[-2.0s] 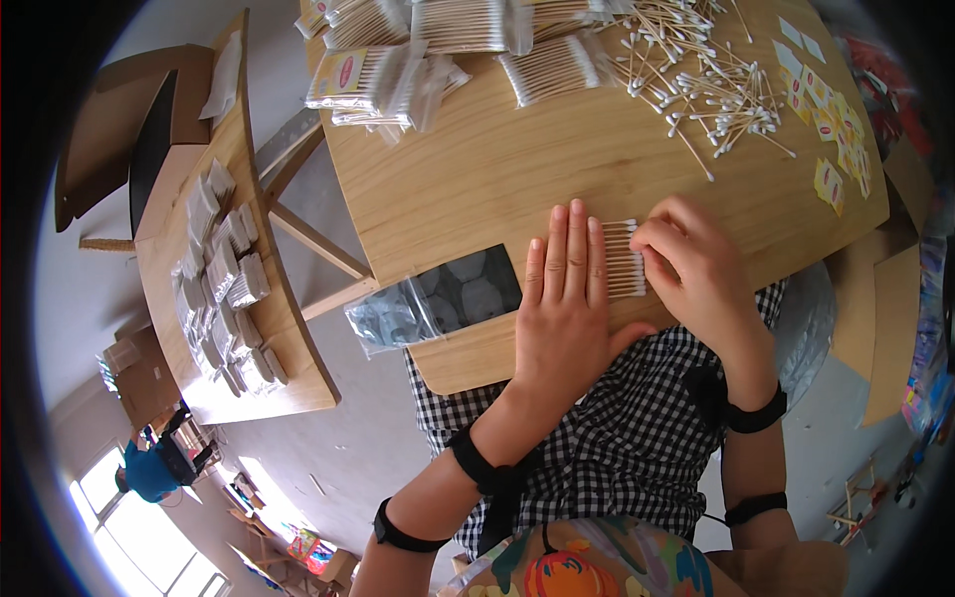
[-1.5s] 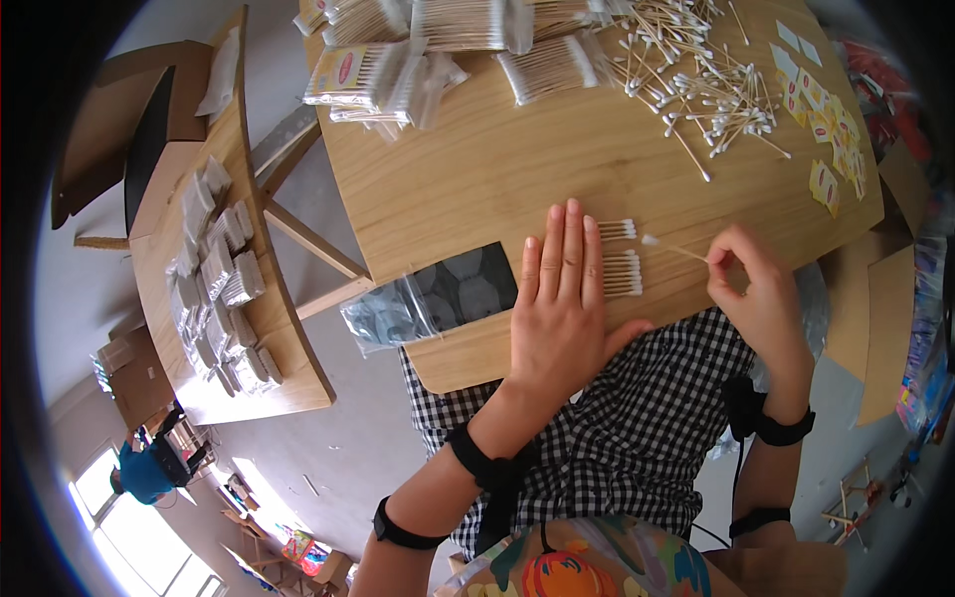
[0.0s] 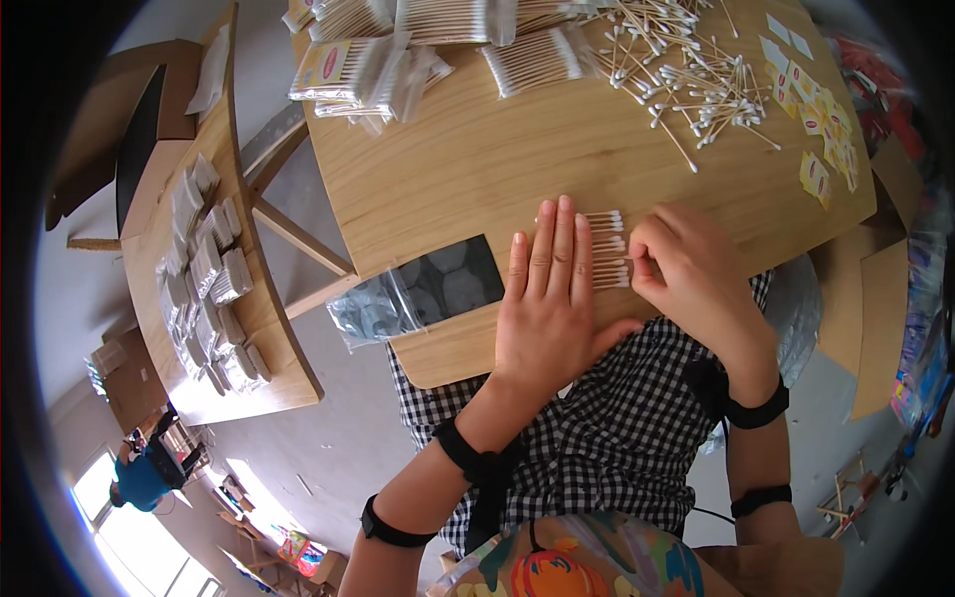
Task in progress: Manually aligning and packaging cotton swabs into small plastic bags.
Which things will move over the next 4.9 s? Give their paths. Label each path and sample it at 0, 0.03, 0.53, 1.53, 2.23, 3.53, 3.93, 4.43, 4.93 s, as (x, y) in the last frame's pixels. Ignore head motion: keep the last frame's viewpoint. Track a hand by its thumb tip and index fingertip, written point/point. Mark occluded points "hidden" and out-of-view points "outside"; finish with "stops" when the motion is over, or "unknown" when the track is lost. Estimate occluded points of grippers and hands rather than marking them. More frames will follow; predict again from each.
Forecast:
pair of cotton swabs: hidden hidden (602, 283) (624, 289) (713, 356) hidden hidden hidden hidden
single cotton swab: (675, 143) (675, 143) (675, 143) (675, 143) (675, 143) (675, 143) (676, 143) (600, 181) (577, 196)
left hand: (639, 329)/(574, 219) (639, 328)/(574, 219) (635, 328)/(571, 220) (634, 317)/(574, 217) (660, 387)/(663, 374) (609, 312)/(566, 207) (627, 323)/(565, 223) (615, 311)/(550, 218) (625, 322)/(557, 229)
right hand: (647, 258)/(658, 254) (655, 260)/(665, 256) (766, 306)/(772, 298) (656, 306)/(661, 298) (682, 383)/(676, 367) (760, 277)/(769, 251) (690, 175)/(697, 160) (640, 184)/(640, 183) (617, 232)/(623, 225)

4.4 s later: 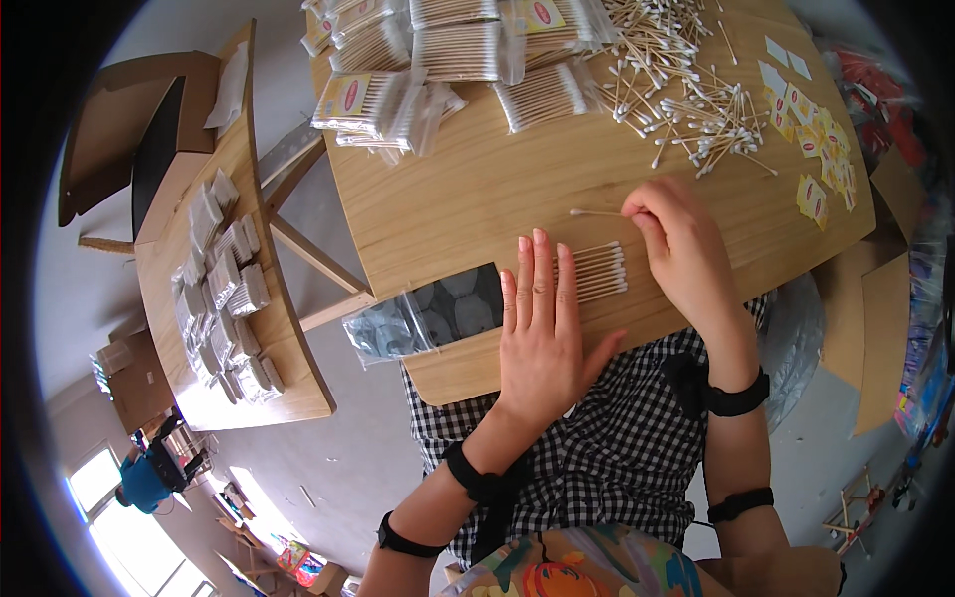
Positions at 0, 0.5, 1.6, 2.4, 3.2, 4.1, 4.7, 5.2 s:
row of cotton swabs: (589, 273) (587, 278) (598, 266) (582, 267) (593, 257) (605, 249) (583, 270) (575, 267)
single cotton swab: (603, 212) (581, 226) (612, 234) hidden hidden hidden hidden hidden
small bunch of cotton swabs: hidden hidden (692, 132) (578, 204) (596, 217) (602, 203) (577, 232) hidden
left hand: (617, 334)/(555, 247) (626, 345)/(562, 257) (593, 300)/(589, 227) (574, 270)/(520, 185) (633, 298)/(561, 194) (643, 289)/(579, 190) (539, 271)/(479, 199) (554, 254)/(506, 166)
right hand: (641, 214)/(641, 212) (619, 260)/(624, 253) (706, 139)/(708, 128) (605, 213)/(595, 183) (696, 201)/(695, 201) (673, 218)/(666, 207) (685, 215)/(653, 177) (674, 202)/(621, 163)

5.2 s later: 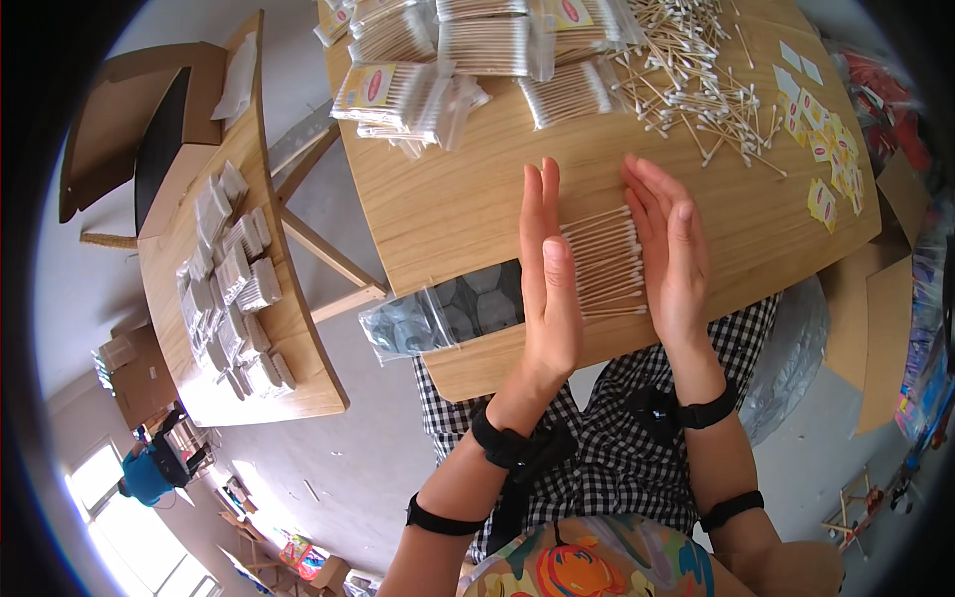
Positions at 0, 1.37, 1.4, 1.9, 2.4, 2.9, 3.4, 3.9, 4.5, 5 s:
row of cotton swabs: (601, 264) (600, 259) (601, 258) (621, 266) (621, 266) (621, 266) (624, 273) (623, 285) stops
single cotton swab: hidden hidden hidden hidden hidden (694, 258) (794, 303) hidden hidden hidden
left hand: (589, 252)/(533, 162) (539, 285)/(497, 204) (546, 282)/(503, 200) (602, 283)/(528, 183) unknown
right hand: (698, 204)/(644, 162) (680, 241)/(667, 179) (679, 240)/(661, 178) (674, 225)/(662, 184) (645, 252)/(650, 251) (722, 260)/(721, 249) (812, 319)/(816, 309) (662, 308)/(661, 303) (666, 302)/(659, 297) (666, 296)/(654, 290)

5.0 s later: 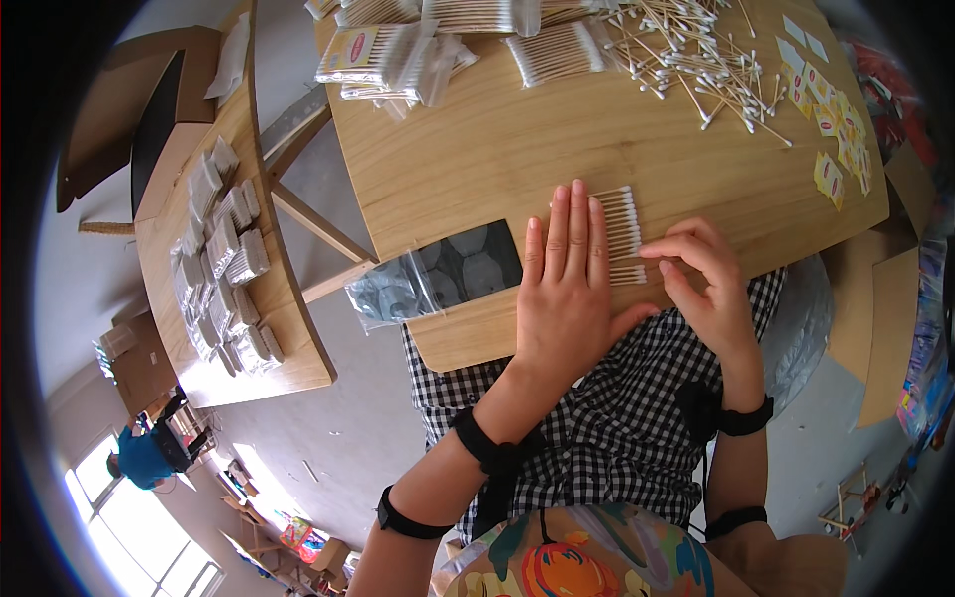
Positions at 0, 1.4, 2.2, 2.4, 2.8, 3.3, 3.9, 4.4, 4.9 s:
row of cotton swabs: (615, 239) (615, 239) (615, 239) (615, 239) (615, 239) (615, 239) (571, 262) (484, 256) (491, 256)
four cotton swabs: hidden hidden hidden hidden (614, 200) (664, 166) stops
right hand: (665, 265)/(651, 257) (670, 256)/(650, 239) (661, 223)/(644, 220) (661, 224)/(645, 221) (654, 221)/(642, 213) (695, 185)/(698, 164) (593, 210)/(594, 150) (524, 202)/(499, 147) (534, 192)/(494, 143)

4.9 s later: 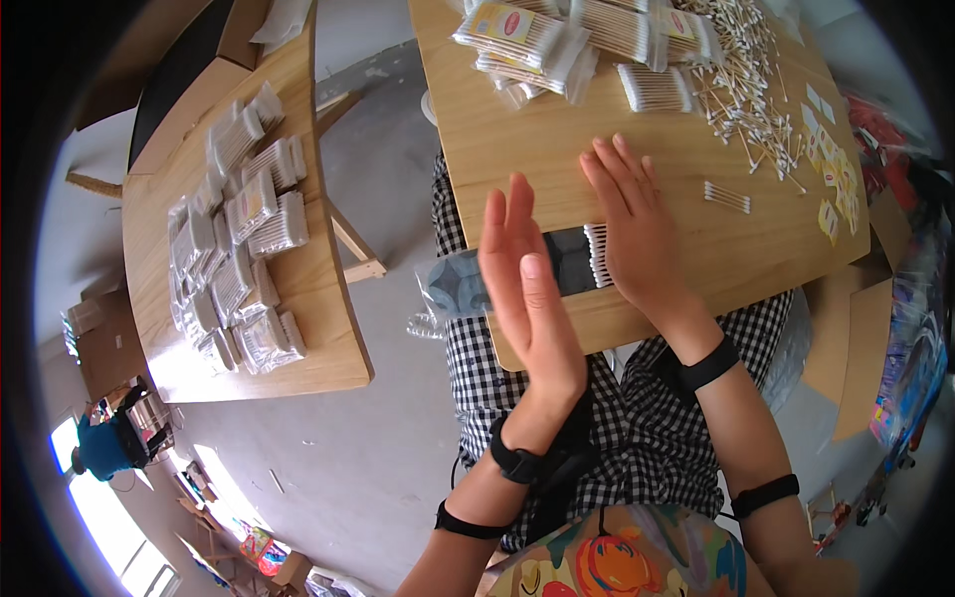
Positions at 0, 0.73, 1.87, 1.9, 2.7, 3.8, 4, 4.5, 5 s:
row of cotton swabs: (601, 255) (551, 265) (489, 283) (486, 283) (503, 276) stops
yellow paper label: hidden hidden hidden hidden (801, 217) (846, 245) (750, 247) (567, 254) (562, 256)
clear plastic bag: (452, 291) (501, 279) hidden hidden (454, 274) stops
left hand: (541, 254)/(500, 189) (521, 311)/(508, 238) (516, 302)/(504, 241) (517, 300)/(504, 238) (470, 262)/(450, 223) (471, 260)/(452, 222) (478, 259)/(458, 221) (484, 262)/(461, 222) (492, 267)/(468, 224)
right hand: (613, 205)/(589, 153) (570, 216)/(539, 162) (504, 223)/(492, 166) (499, 223)/(489, 167) (793, 246)/(805, 222) (834, 234)/(834, 228) (756, 247)/(751, 230) (563, 251)/(572, 240) (553, 243)/(570, 235)

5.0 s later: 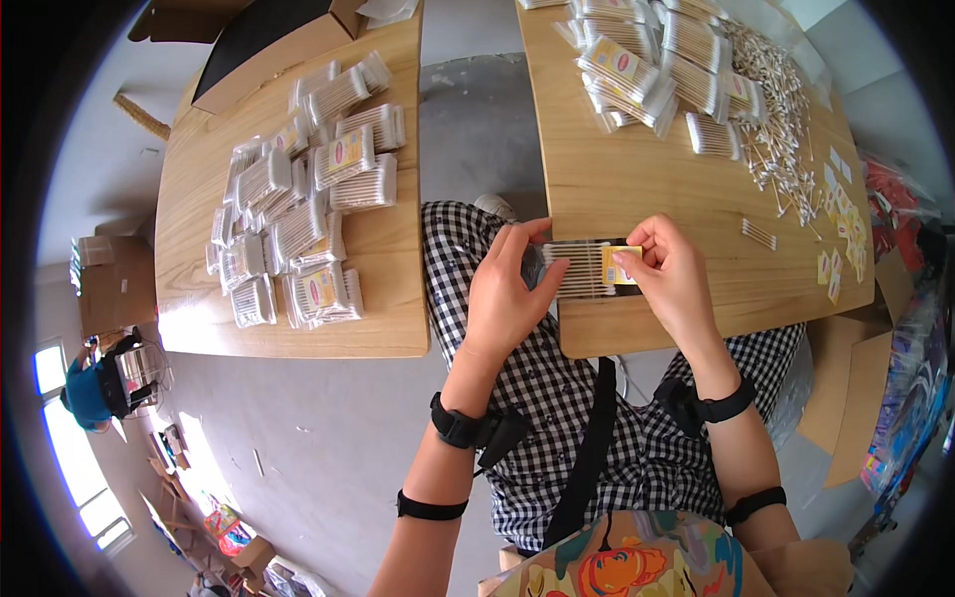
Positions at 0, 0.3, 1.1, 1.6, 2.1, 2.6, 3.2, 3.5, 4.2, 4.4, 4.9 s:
four cotton swabs: (758, 233) (758, 233) (758, 233) (758, 233) (758, 233) (758, 233) (736, 240) (740, 265) (749, 267) stops
yellow paper label: (621, 266) (608, 267) (584, 265) (578, 266) (575, 265) (567, 268) stops
handful of loose cotton swabs: hidden hidden hidden hidden hidden hidden hidden (791, 199) (754, 214) stops
left hand: (561, 265)/(547, 223) (564, 266)/(546, 224) (562, 266)/(553, 230) (559, 265)/(559, 235) (560, 267)/(560, 238) (563, 269)/(556, 235) (715, 267)/(731, 229) (714, 271)/(725, 249) (712, 277)/(724, 262) (709, 266)/(717, 247) (731, 220)/(735, 192)
right hand: (615, 253)/(630, 248) (607, 253)/(621, 249) (608, 249)/(609, 232) (601, 246)/(606, 220) (659, 237)/(637, 206) (649, 253)/(628, 209) (741, 255)/(744, 240) (776, 243)/(797, 221) (745, 247)/(754, 231) (766, 240)/(770, 221) (745, 246)/(763, 197)

